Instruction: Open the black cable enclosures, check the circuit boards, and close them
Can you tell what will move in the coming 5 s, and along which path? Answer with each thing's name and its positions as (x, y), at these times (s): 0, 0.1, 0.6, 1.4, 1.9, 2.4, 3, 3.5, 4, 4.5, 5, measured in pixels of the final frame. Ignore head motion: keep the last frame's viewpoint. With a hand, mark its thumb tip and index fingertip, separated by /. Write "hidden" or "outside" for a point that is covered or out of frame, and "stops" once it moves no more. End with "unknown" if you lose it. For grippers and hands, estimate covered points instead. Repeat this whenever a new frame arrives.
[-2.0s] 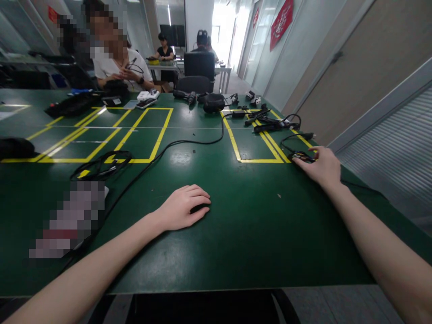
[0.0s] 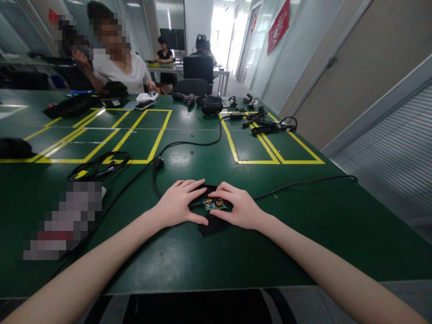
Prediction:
black cable enclosure with circuit board and power cord: (215, 205) (215, 203) (212, 199) (209, 195) (211, 193) (211, 194) (208, 191) (209, 191) (211, 203) (210, 200) (210, 196)
black plastic enclosure lid: (210, 191) (210, 190) (208, 177) stops
left hand: (207, 226)/(207, 190) (207, 222)/(208, 189) (205, 204)/(203, 188) (202, 197)/(205, 187) (201, 195)/(204, 189) (199, 194)/(199, 184) (198, 191)/(197, 192) (195, 189)/(197, 189) (192, 200)/(193, 203) (195, 198)/(198, 198) (196, 195)/(198, 200)
right hand: (210, 212)/(208, 199) (211, 209)/(207, 190) (218, 203)/(215, 197) (211, 220)/(216, 210) (220, 203)/(231, 207) (224, 195)/(212, 189) (215, 216)/(218, 209) (226, 190)/(227, 192) (228, 200)/(228, 204) (227, 197)/(223, 196) (227, 196)/(218, 196)

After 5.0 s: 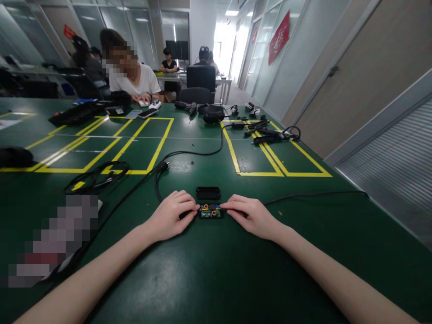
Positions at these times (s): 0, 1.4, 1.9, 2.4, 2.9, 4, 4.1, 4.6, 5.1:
black cable enclosure with circuit board and power cord: (211, 212) (212, 213) (212, 214) (212, 214) (213, 214) (213, 212) (213, 213) (214, 222) (213, 227)
black plastic enclosure lid: (209, 193) (209, 193) (211, 198) (211, 198) (212, 199) (212, 209) (212, 210) (213, 219) (213, 225)
left hand: (196, 210)/(198, 215) (203, 219)/(208, 206) (203, 219)/(210, 206) (203, 219)/(209, 207) (203, 219)/(208, 209) (203, 222)/(206, 217) (203, 222)/(206, 213) (208, 228)/(209, 216) (212, 234)/(202, 227)
right hand: (228, 211)/(219, 210) (221, 217)/(213, 206) (222, 217)/(213, 206) (223, 207)/(217, 209) (222, 203)/(219, 195) (223, 224)/(214, 216) (221, 225)/(211, 213) (218, 225)/(211, 215) (212, 235)/(209, 219)

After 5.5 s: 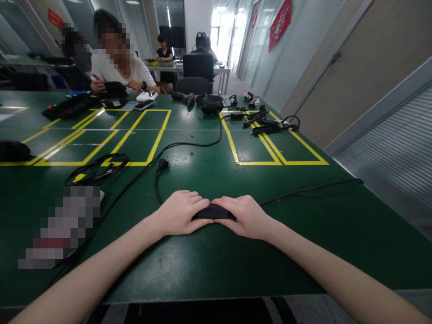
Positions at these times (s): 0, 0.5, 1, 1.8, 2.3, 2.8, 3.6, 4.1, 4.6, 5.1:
black cable enclosure with circuit board and power cord: (213, 212) (209, 209) (215, 210) (264, 155) (301, 155) (300, 158) (298, 162) (301, 159) (286, 162) (216, 212)
black plastic enclosure lid: (213, 210) (208, 206) (215, 207) (265, 152) (301, 152) (301, 155) (302, 158) hidden hidden hidden
left hand: (214, 220)/(206, 211) (216, 212)/(203, 215) (214, 217)/(206, 209) (202, 203)/(212, 188) unknown
right hand: (215, 219)/(211, 207) (223, 209)/(209, 202) (218, 214)/(215, 208) (263, 161)/(262, 144) (293, 155)/(298, 145) unknown

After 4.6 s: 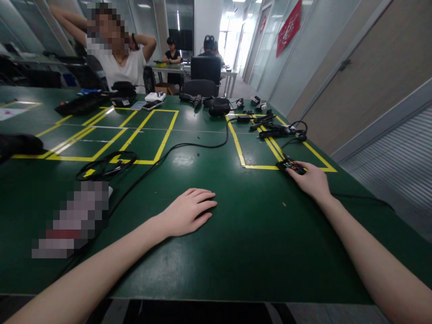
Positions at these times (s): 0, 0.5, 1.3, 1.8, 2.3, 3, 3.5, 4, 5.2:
black cable enclosure with circuit board and power cord: (292, 167) (221, 213) (218, 202) (217, 203) (217, 198) (218, 197) (220, 213) (218, 202) (216, 205)
left hand: (210, 214)/(217, 206) (219, 220)/(219, 204) (218, 217)/(215, 191) (206, 200)/(211, 199) (206, 195)/(209, 195) (206, 193)/(208, 194) (201, 211)/(204, 212) (201, 201)/(201, 203) (201, 203)/(206, 205)
right hand: (286, 168)/(289, 164) (222, 220)/(213, 208) (221, 206)/(212, 193) (222, 208)/(214, 198) (220, 201)/(214, 191) (235, 196)/(229, 195) (236, 209)/(231, 210) (234, 200)/(229, 200) (229, 211)/(229, 206)

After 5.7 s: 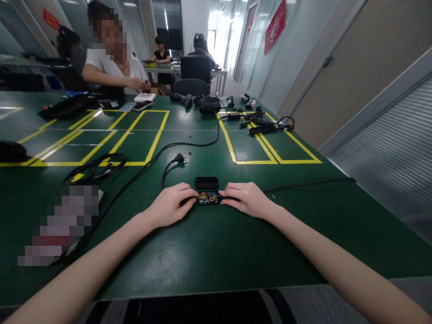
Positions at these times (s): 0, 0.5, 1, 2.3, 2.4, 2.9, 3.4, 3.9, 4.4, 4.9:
black plastic enclosure lid: (207, 183) (207, 183) (208, 183) (207, 184) (207, 184) (208, 184) (208, 187) (210, 189) (210, 196) (210, 196)
left hand: (194, 199)/(199, 200) (194, 197)/(198, 198) (201, 205)/(204, 188) (201, 207)/(204, 189) (201, 207)/(203, 190) (200, 206)/(204, 192) (200, 206)/(204, 195) (199, 206)/(202, 197) (200, 206)/(192, 203) (201, 206)/(207, 195)
right hand: (220, 202)/(219, 199) (220, 199)/(218, 197) (217, 195)/(209, 190) (218, 198)/(209, 194) (218, 197)/(209, 194) (219, 197)/(210, 195) (223, 192)/(213, 194) (226, 192)/(222, 200) (225, 202)/(226, 200) (219, 206)/(210, 197)

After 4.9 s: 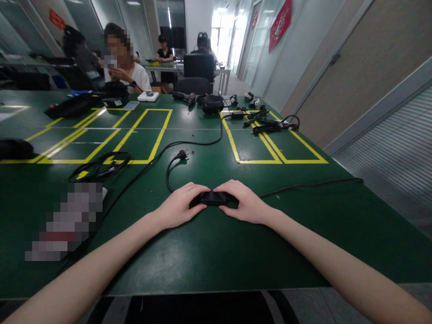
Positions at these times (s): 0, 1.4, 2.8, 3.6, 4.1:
black cable enclosure with circuit board and power cord: (213, 199) (215, 205) (214, 205) (300, 142) (291, 159)
black plastic enclosure lid: (213, 195) (215, 202) (214, 202) (300, 140) (291, 156)
left hand: (204, 205)/(210, 194) (214, 211)/(210, 201) (212, 206)/(211, 199) (208, 212)/(215, 207) (208, 212)/(214, 207)
right hand: (222, 206)/(213, 196) (215, 211)/(213, 200) (217, 215)/(205, 198) (289, 146)/(292, 131) (282, 163)/(289, 155)

